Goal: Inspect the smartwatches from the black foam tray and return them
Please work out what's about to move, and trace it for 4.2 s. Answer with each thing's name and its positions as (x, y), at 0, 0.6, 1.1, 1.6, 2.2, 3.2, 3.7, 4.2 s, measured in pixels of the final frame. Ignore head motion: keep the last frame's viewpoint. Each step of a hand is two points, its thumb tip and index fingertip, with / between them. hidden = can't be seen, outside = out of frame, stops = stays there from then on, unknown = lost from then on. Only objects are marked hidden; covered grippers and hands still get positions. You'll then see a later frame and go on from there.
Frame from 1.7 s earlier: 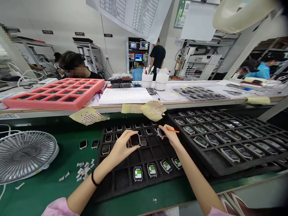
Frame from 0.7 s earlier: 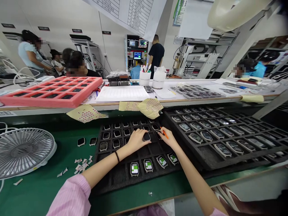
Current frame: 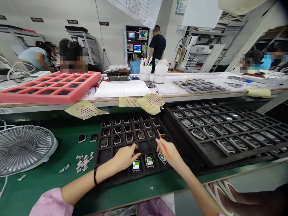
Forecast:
orange stick tool: (164, 146) (154, 160) (157, 153) (141, 125) (134, 120) (134, 120) (138, 118) (137, 119)
smartwatch with green-white test screen: (136, 164) (138, 165) (137, 160) (121, 132) (116, 129) (116, 129) (116, 128) (115, 127)
smartwatch with green-white test screen: (149, 161) (147, 163) (150, 157) (133, 130) (126, 126) (127, 127) (129, 123) (128, 123)
left hand: (140, 153)/(138, 150) (135, 173)/(137, 159) (139, 168)/(140, 155) (121, 127)/(125, 125) (119, 126)/(121, 123) (119, 127)/(120, 123) (115, 124)/(120, 122) (116, 126)/(119, 121)
right hand: (157, 140)/(159, 150) (148, 156)/(146, 159) (151, 150)/(148, 153) (133, 130)/(132, 125) (127, 124)/(126, 121) (127, 123)/(126, 123) (131, 130)/(130, 119) (129, 126)/(128, 119)

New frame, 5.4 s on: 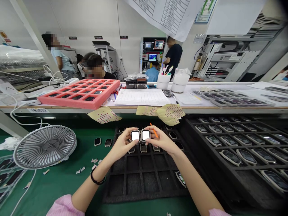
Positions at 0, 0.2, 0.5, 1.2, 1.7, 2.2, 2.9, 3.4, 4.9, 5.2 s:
left hand: (139, 140)/(138, 130) (138, 135)/(137, 132) (138, 132)/(137, 134) (135, 132)/(137, 131) (136, 133)/(136, 130) (135, 133)/(136, 128) (136, 132)/(136, 131) (136, 133)/(134, 131) (137, 139)/(137, 128) (139, 143)/(141, 132)
right hand: (145, 139)/(145, 131) (144, 135)/(145, 131) (145, 133)/(145, 133) (147, 131)/(145, 132) (145, 135)/(144, 131) (147, 132)/(146, 131) (145, 136)/(147, 131) (146, 135)/(147, 131) (149, 128)/(147, 129) (145, 130)/(143, 133)

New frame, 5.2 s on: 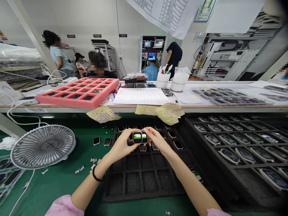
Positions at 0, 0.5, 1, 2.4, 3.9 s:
orange stick tool: hidden (148, 135) (150, 137) (173, 142) (171, 137)
smartwatch with green-white test screen: (137, 138) (137, 143) (139, 145) (138, 142) (138, 141)
smartwatch with green-white test screen: (144, 138) (141, 142) (143, 144) (143, 142) (143, 140)
left hand: (138, 142)/(140, 131) (141, 146)/(142, 136) (145, 151)/(146, 137) (141, 147)/(141, 135) (138, 145)/(142, 134)
right hand: (144, 129)/(142, 132) (140, 139)/(136, 132) (143, 146)/(138, 137) (173, 134)/(158, 144) (171, 129)/(158, 141)

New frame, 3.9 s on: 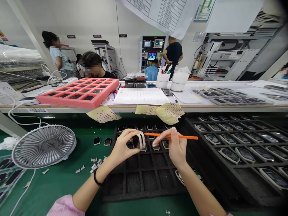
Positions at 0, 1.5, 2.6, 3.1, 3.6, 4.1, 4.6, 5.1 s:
orange stick tool: (171, 136) (152, 136) (204, 172) (201, 167) (206, 171) (184, 151) (168, 144) (155, 137)
smartwatch with green-white test screen: (138, 141) (126, 137) hidden (120, 161) (120, 161) (120, 161) hidden hidden
smartwatch with green-white test screen: (143, 140) (143, 140) (134, 159) (133, 162) stops
smartwatch with green-white test screen: (180, 177) (180, 177) (180, 177) (180, 177) (184, 176) (159, 158) (140, 142) (141, 145)
smartwatch with green-white test screen: (197, 175) (197, 175) (197, 175) (200, 178) (203, 178) (178, 155) (148, 138) (149, 140)
left hand: (138, 145)/(142, 134) (134, 144)/(129, 132) (134, 160)/(135, 155) (169, 177)/(171, 172) (184, 171)/(186, 173) (161, 153)/(162, 152) (140, 137)/(142, 136) (143, 142)/(143, 137)
right hand: (171, 128)/(157, 140) (143, 133)/(151, 138) (195, 170)/(196, 175) (195, 165)/(193, 169) (198, 167)/(193, 169) (177, 150)/(173, 147) (146, 138)/(146, 134) (150, 139)/(148, 137)

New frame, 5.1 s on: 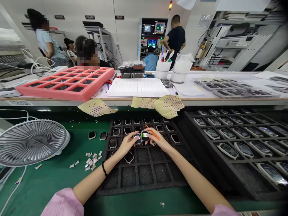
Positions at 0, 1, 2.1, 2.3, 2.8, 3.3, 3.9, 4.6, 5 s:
right hand: (146, 134)/(144, 131) (146, 135)/(145, 132) (145, 138)/(145, 131) (145, 137)/(145, 131) (147, 133)/(145, 134) (144, 139)/(145, 132) stops

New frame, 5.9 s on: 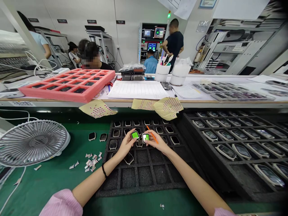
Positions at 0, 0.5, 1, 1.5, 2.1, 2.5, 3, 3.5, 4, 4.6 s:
orange stick tool: (153, 134) (153, 134) (153, 134) (154, 134) (156, 133) (149, 139) (150, 143) stops
smartwatch with green-white test screen: (135, 136) (134, 137) (134, 136) (136, 135) (137, 138) (137, 143) (137, 147) stops
smartwatch with green-white test screen: (146, 138) (148, 139) (147, 138) (148, 136) (151, 137) (143, 141) (143, 145) stops
left hand: (137, 137)/(136, 128) (138, 138)/(136, 130) (137, 138)/(135, 129) (138, 140)/(136, 128) (138, 143)/(138, 132) (140, 145)/(143, 136) (140, 149)/(145, 138) stops
right hand: (144, 141)/(145, 134) (145, 138)/(147, 135) (145, 137)/(146, 134) (145, 140)/(147, 133) (149, 132)/(150, 134) (141, 142)/(139, 135) (143, 148)/(138, 141) (142, 148)/(137, 140) (142, 149)/(137, 140) (144, 141)/(140, 137)

